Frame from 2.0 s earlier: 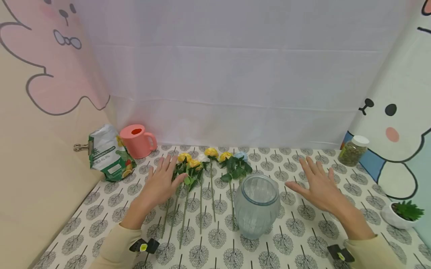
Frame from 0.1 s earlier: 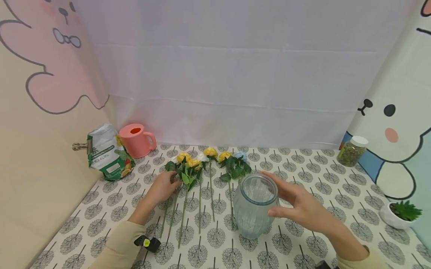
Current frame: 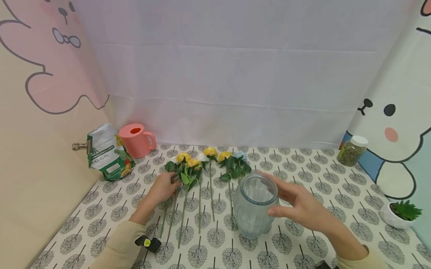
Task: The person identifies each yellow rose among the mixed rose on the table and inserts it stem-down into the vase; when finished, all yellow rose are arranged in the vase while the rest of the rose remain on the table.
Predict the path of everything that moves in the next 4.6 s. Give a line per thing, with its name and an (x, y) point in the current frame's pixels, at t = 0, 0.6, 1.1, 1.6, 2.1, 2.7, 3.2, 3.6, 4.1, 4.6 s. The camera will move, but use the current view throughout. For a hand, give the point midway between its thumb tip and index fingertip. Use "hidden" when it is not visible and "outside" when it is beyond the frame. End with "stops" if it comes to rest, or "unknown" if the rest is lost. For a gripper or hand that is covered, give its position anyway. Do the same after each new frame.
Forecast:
yellow rose: (179, 178) (176, 176) (180, 166) (187, 149) (211, 124) (238, 114) (248, 144) (248, 156) (250, 164) (252, 169)
left hand: (178, 179) (176, 176) (179, 167) (186, 150) (211, 130) (240, 130) (248, 154) (249, 166) (251, 175) (252, 179)

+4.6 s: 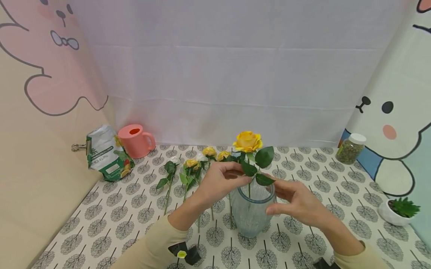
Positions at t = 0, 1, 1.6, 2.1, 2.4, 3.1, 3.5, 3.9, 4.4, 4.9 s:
yellow rose: (187, 183) (187, 183) (187, 183) (186, 184) (184, 184) (183, 180) (182, 173) (178, 161) (162, 151) (163, 141)
left hand: (249, 177) (211, 153) (190, 161) (188, 172) (185, 174) (185, 166) (185, 155) (171, 142) (147, 129) (144, 133)

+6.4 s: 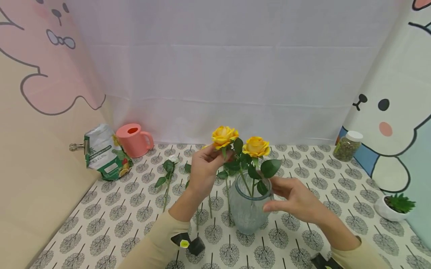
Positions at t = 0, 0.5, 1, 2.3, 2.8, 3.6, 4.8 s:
yellow rose: (237, 162) (240, 165) (247, 172) stops
yellow rose: (210, 205) (210, 205) (210, 205) (210, 205) (209, 175) (207, 169) (175, 138)
left hand: (229, 147) (235, 152) (244, 164) (205, 158) (204, 159) (207, 155) (157, 124)

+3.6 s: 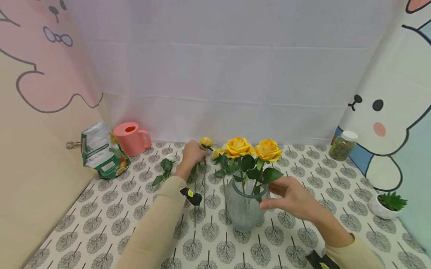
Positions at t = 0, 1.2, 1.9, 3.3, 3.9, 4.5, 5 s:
yellow rose: (205, 167) (171, 136) (197, 143) (224, 153) (235, 157) (241, 165) (244, 165)
left hand: (204, 154) (155, 123) (186, 131) (223, 144) (234, 152) (241, 161) (243, 165)
right hand: (256, 193) (257, 193) (257, 193) (257, 192) (257, 192) (258, 191) (260, 184)

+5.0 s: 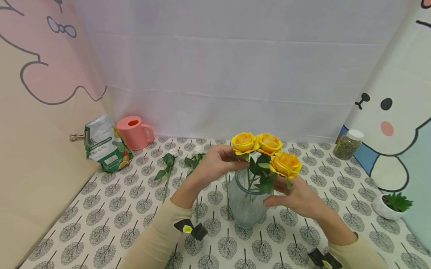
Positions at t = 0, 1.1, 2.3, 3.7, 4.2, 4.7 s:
yellow rose: (226, 181) (225, 170) (224, 168) (177, 132) (180, 129) (215, 140)
left hand: (247, 162) (219, 161) (221, 156) (154, 114) (162, 119) (197, 129)

